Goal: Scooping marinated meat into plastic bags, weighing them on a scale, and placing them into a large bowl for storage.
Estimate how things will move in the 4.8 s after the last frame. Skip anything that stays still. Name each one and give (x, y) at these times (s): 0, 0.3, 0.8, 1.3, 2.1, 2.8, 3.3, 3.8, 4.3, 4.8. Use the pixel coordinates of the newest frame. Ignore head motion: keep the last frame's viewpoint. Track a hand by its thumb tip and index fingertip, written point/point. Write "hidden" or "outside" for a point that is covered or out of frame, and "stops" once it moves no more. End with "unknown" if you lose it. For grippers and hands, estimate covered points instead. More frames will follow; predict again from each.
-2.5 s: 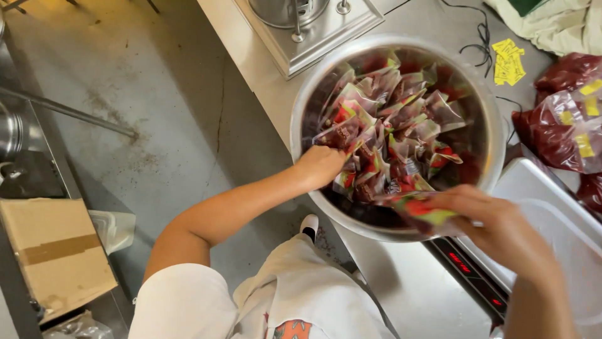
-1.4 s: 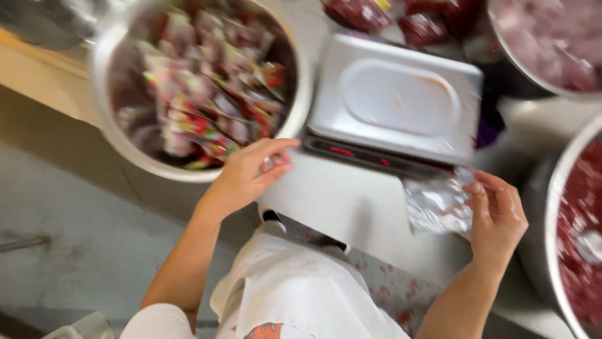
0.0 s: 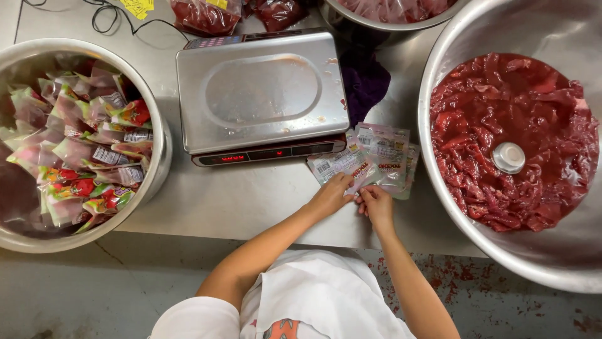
printed plastic meat pouch: (342, 168) (335, 169) (337, 170) (363, 163) (361, 159) (361, 161) (398, 126) (504, 111) (508, 103) (487, 106)
left hand: (354, 198)/(352, 187) (348, 196)/(349, 186) (352, 199)/(350, 188) (363, 184)/(364, 175) (360, 166)/(363, 174) (362, 160)/(361, 173) (413, 139)/(432, 132) (538, 133)/(562, 119) (505, 100)/(521, 86) (493, 92)/(495, 86)
right hand: (362, 190)/(359, 191) (353, 186)/(353, 190) (358, 189)/(358, 193) (367, 174)/(367, 184) (363, 167)/(362, 178) (358, 171)/(360, 182) (422, 175)/(422, 184) (506, 156)/(522, 146) (541, 132)/(557, 134) (540, 126)/(535, 120)

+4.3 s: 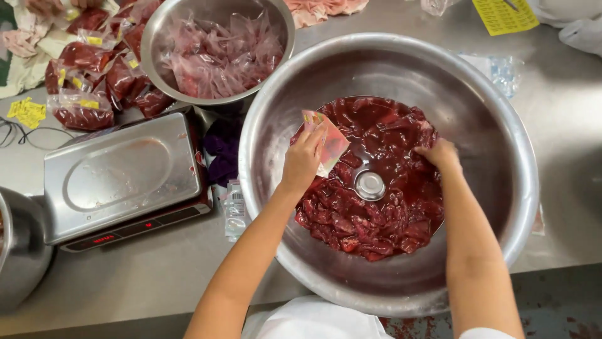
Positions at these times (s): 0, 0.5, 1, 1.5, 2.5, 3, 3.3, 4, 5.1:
printed plastic meat pouch: (324, 142) (317, 149) (320, 154) (311, 145) (311, 157) (311, 153) (316, 153) (311, 161) (118, 189)
handful of marinated meat: hidden (395, 141) (383, 126) (379, 129) (323, 143) hidden hidden hidden hidden
left hand: (322, 140)/(326, 127) (320, 134)/(322, 128) (322, 137)/(325, 131) (316, 134)/(318, 128) (317, 130)/(323, 128) (309, 128)/(314, 128) (308, 127)/(313, 126) (316, 134)/(321, 133) (162, 150)/(144, 137)
right hand: (413, 153)/(431, 151) (399, 149)/(396, 145) (386, 129)/(380, 118) (376, 135)/(374, 130) (319, 163)/(327, 144) (346, 113)/(341, 108) (347, 155)/(349, 149) (314, 161)/(314, 149) (319, 143)/(307, 133)

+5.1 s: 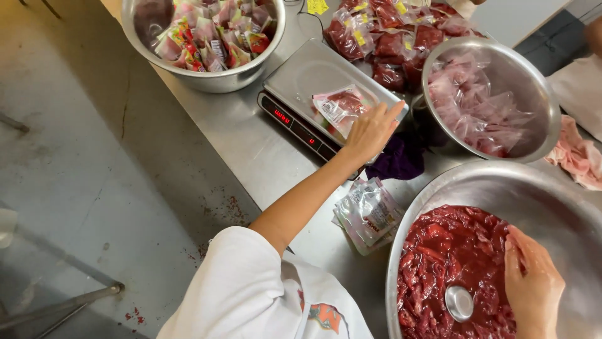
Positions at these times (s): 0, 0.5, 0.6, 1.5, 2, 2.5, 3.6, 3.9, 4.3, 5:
printed plastic meat pouch: (341, 109) (339, 105) (338, 106) (401, 81) (476, 168) (487, 183) (493, 203) (497, 209) (497, 214) (494, 221)
left hand: (393, 121)/(401, 105) (363, 114)/(373, 101) (365, 113)/(370, 102) (404, 54)/(406, 49) (490, 144)/(495, 141) (502, 160)/(507, 157) (507, 180)/(510, 179) (513, 187)/(515, 187) (514, 192)/(516, 191) (516, 203)/(518, 202)
right hand: (511, 247)/(511, 230) (472, 259)/(474, 239) (467, 262)/(468, 244) (489, 260)/(487, 253) (475, 237)/(478, 233) (520, 277)/(525, 274) (413, 225)/(411, 215) (399, 241)/(408, 227) (406, 235)/(405, 228) (402, 239)/(396, 232)

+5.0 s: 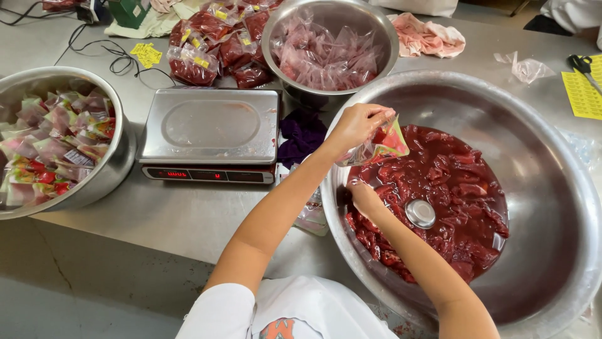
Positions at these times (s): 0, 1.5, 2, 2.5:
printed plastic meat pouch: (380, 141) (268, 102) (218, 130) (217, 132)
left hand: (388, 115)/(392, 112) (259, 77)/(267, 87) (254, 124)/(234, 98) (247, 125)/(239, 107)
right hand: (354, 194)/(347, 191) (450, 252)/(448, 247) unknown

